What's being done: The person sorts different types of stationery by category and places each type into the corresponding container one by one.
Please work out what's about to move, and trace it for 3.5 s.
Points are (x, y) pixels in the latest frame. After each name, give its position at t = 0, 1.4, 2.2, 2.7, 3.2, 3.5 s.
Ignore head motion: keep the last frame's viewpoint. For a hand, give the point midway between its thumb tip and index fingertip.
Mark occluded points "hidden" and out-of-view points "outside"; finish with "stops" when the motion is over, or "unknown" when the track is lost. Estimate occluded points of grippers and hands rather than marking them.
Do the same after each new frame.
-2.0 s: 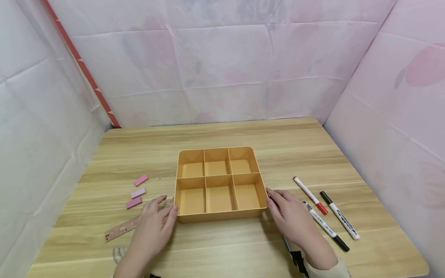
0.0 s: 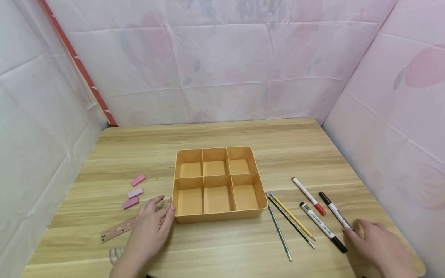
black-capped white marker with bold lettering: (337, 213) (339, 212) (335, 198) (318, 190) (309, 184) (301, 182)
right hand: (360, 230) (362, 233) (360, 213) (343, 205) (334, 198) (326, 196)

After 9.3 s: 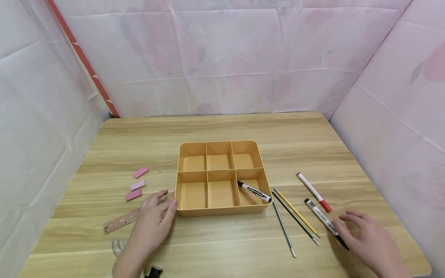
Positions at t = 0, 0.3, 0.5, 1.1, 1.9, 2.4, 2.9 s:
black-capped white marker with barcode: (327, 224) (327, 224) (327, 224) (329, 224) (332, 217) (324, 201) (301, 185)
right hand: (347, 222) (349, 228) (349, 233) (345, 239) (353, 233) (345, 214) (321, 195)

